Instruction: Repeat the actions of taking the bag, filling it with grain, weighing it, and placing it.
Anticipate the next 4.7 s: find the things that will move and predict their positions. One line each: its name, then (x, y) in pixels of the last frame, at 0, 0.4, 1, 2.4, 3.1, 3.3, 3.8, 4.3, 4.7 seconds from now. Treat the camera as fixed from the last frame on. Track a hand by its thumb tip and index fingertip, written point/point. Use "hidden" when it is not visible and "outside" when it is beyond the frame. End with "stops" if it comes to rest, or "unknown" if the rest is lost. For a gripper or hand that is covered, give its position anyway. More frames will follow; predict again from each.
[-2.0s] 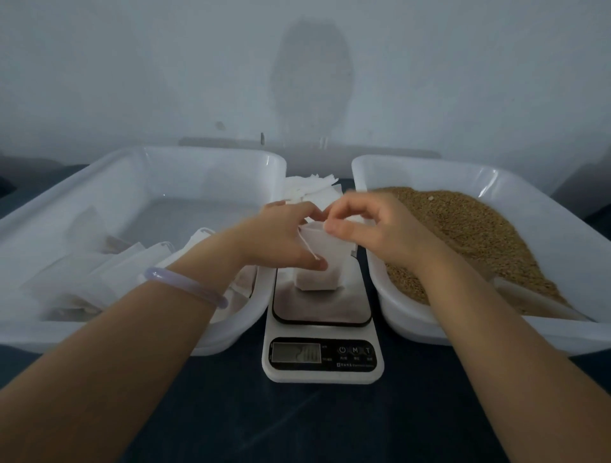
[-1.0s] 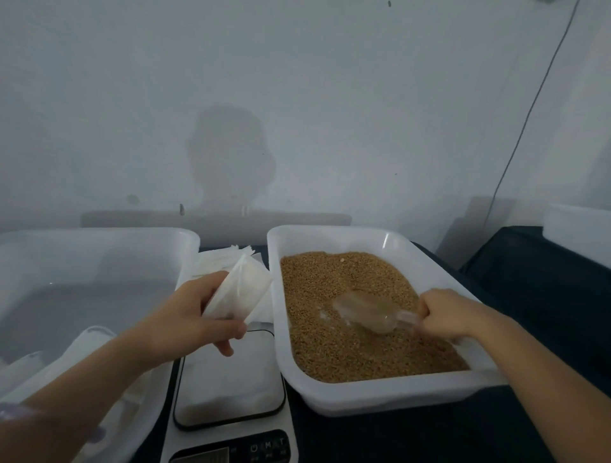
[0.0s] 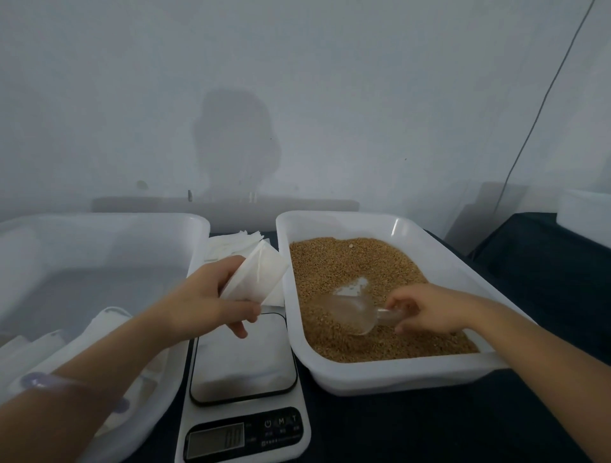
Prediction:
white drawstring filter bag: (255, 275) (255, 277) (256, 277) (336, 268) (335, 266) (333, 265) (283, 252) (232, 291) (243, 330)
clear plastic scoop: (355, 311) (368, 313) (378, 308) (408, 233) (407, 232) (409, 238) (375, 315) (386, 343) (386, 343)
left hand: (257, 310)/(264, 284) (257, 313)/(264, 287) (259, 317)/(265, 290) (333, 279)/(331, 270) (355, 275)/(336, 271) (353, 270)/(337, 266) (287, 213)/(321, 222) (239, 253)/(253, 276) (246, 329)/(227, 328)
right hand: (391, 331)/(382, 315) (406, 311)/(389, 294) (421, 315)/(403, 297) (455, 204)/(430, 190) (454, 217)/(436, 204) (457, 231)/(441, 214) (396, 314)/(393, 298) (242, 292)/(247, 287) (248, 335)/(273, 323)

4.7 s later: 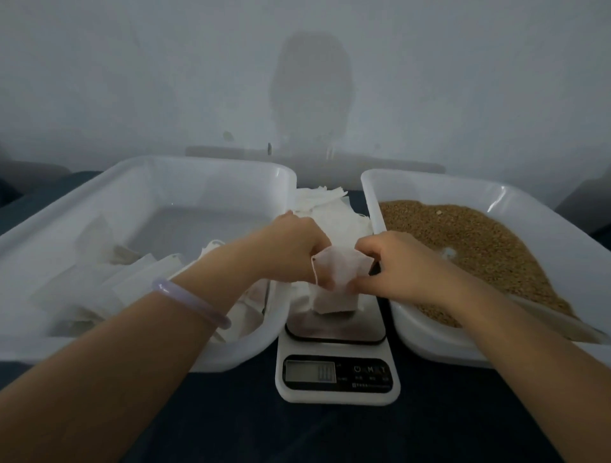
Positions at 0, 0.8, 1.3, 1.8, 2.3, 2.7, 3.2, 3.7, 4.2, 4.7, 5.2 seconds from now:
white drawstring filter bag: (336, 280) (333, 283) (334, 274) (334, 273) (334, 277) (286, 183) (215, 304) (243, 315) hidden hidden hidden
left hand: (339, 278)/(321, 275) (333, 277)/(324, 272) (336, 277)/(337, 256) (338, 280)/(339, 259) (341, 279)/(335, 251) (296, 188)/(283, 194) (229, 299)/(223, 278) (299, 240)/(288, 215) (305, 229)/(293, 215) (299, 229)/(290, 214) (300, 224)/(289, 214)
right hand: (342, 284)/(370, 277) (333, 282)/(348, 282) (330, 278)/(337, 252) (333, 279)/(337, 254) (338, 257)/(342, 264) (334, 222)/(339, 222) (337, 225)/(337, 233) (334, 243)/(333, 246) (326, 248)/(328, 243) (300, 259)/(328, 235) (330, 213)/(339, 214)

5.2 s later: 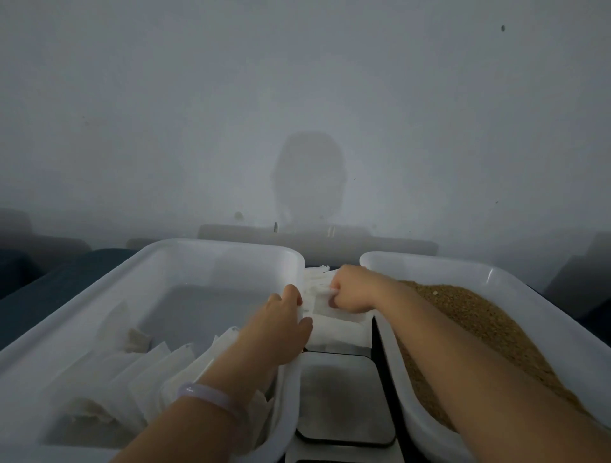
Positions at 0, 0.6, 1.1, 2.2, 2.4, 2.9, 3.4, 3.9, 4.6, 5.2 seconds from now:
clear plastic scoop: (518, 401) (518, 401) (518, 401) (518, 401) (518, 401) (518, 401) (518, 401) (480, 375) (434, 319) (459, 363)
white drawstring filter bag: (334, 305) (367, 296) (338, 298) (352, 317) (352, 307) (359, 302) (342, 307) (345, 320) stops
left hand: (307, 311)/(297, 300) (352, 304)/(355, 292) (344, 279)/(333, 285) (363, 324)/(358, 317) (362, 325)/(350, 283) (369, 315)/(350, 278) (351, 315)/(344, 292) (369, 323)/(357, 316) stops
right hand: (335, 299)/(343, 302) (377, 284)/(363, 277) (368, 281)/(380, 262) (361, 296)/(375, 328) (366, 292)/(378, 323) (363, 323)/(348, 294) (391, 316)/(384, 280) (526, 394)/(533, 384) (468, 340)/(453, 325) (496, 378)/(489, 366)

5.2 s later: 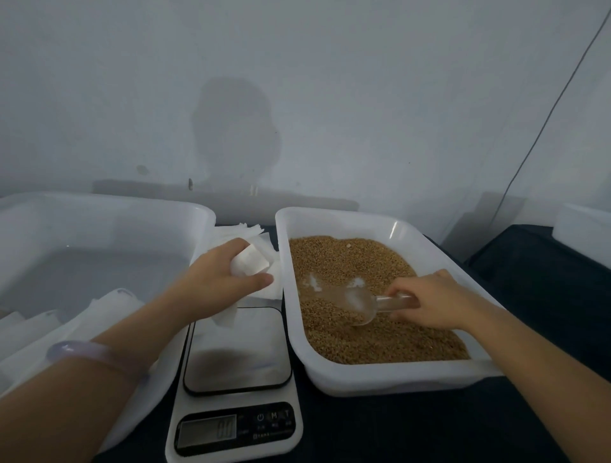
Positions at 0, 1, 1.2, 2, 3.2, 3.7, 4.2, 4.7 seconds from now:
clear plastic scoop: (351, 303) (379, 323) (386, 323) (398, 315) (416, 251) (401, 236) (397, 285) (386, 319)
white drawstring filter bag: (243, 272) (244, 273) (243, 273) (243, 271) (349, 292) (343, 292) (330, 274) (327, 289)
left hand: (270, 273)/(260, 263) (271, 273)/(262, 262) (270, 274)/(258, 266) (270, 272)/(259, 259) (380, 299)/(348, 278) (373, 281)/(344, 269) (346, 271)/(338, 260) (352, 270)/(334, 262)
right hand: (387, 313)/(382, 304) (417, 313)/(398, 293) (426, 312)/(410, 300) (442, 313)/(425, 294) (452, 224)/(432, 214) (451, 216)/(430, 198) (436, 280)/(425, 266) (422, 312)/(412, 299)

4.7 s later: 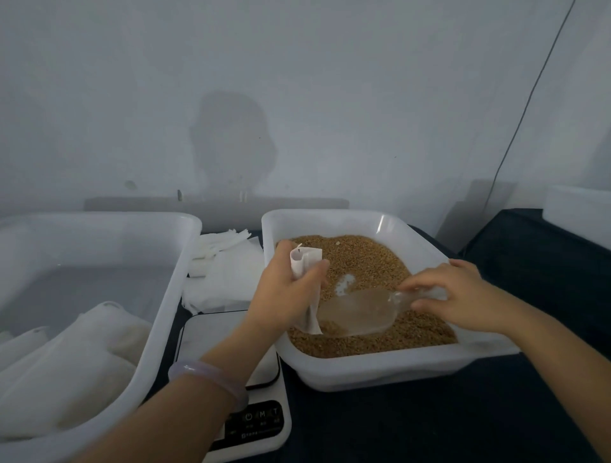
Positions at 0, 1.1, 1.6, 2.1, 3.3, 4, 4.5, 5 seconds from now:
clear plastic scoop: (368, 311) (377, 239) (380, 252) (370, 328) stops
white drawstring filter bag: (307, 286) (322, 295) (320, 291) (302, 262) (225, 321) (225, 328) stops
left hand: (330, 266)/(313, 259) (344, 297)/(325, 264) (341, 289)/(323, 262) (322, 230)/(344, 232) (222, 325)/(208, 323) (229, 331)/(215, 328) (220, 317)/(230, 304) (218, 316)/(229, 304)
right hand: (405, 302)/(393, 290) (434, 227)/(415, 207) (431, 257)/(417, 240) (346, 272)/(338, 255) (226, 323)/(254, 318) (228, 331)/(240, 328) (222, 330)/(213, 294) (223, 329)/(211, 295)

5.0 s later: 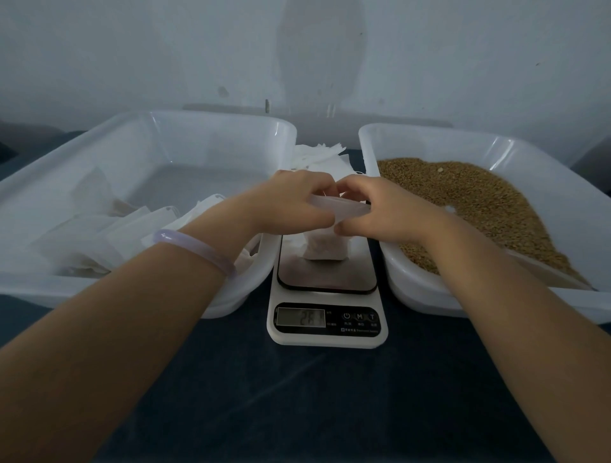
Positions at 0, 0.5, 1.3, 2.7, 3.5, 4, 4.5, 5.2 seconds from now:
white drawstring filter bag: (329, 229) (330, 229) (308, 155) hidden hidden hidden hidden hidden
white drawstring filter bag: hidden hidden hidden (333, 175) (320, 181) (345, 135) (344, 133) (351, 155)
left hand: (328, 217)/(335, 209) (328, 215)/(339, 208) (316, 155)/(291, 165) (310, 188)/(309, 187) (315, 184)/(309, 182) (325, 180)/(310, 184) (338, 127)/(341, 126) (339, 137)/(350, 136)
right hand: (331, 230)/(317, 198) (342, 226)/(320, 198) (337, 161)/(342, 154) (344, 186)/(346, 182) (334, 172)/(323, 165) (366, 125)/(361, 133) (347, 158)/(345, 144) (352, 140)/(362, 138)

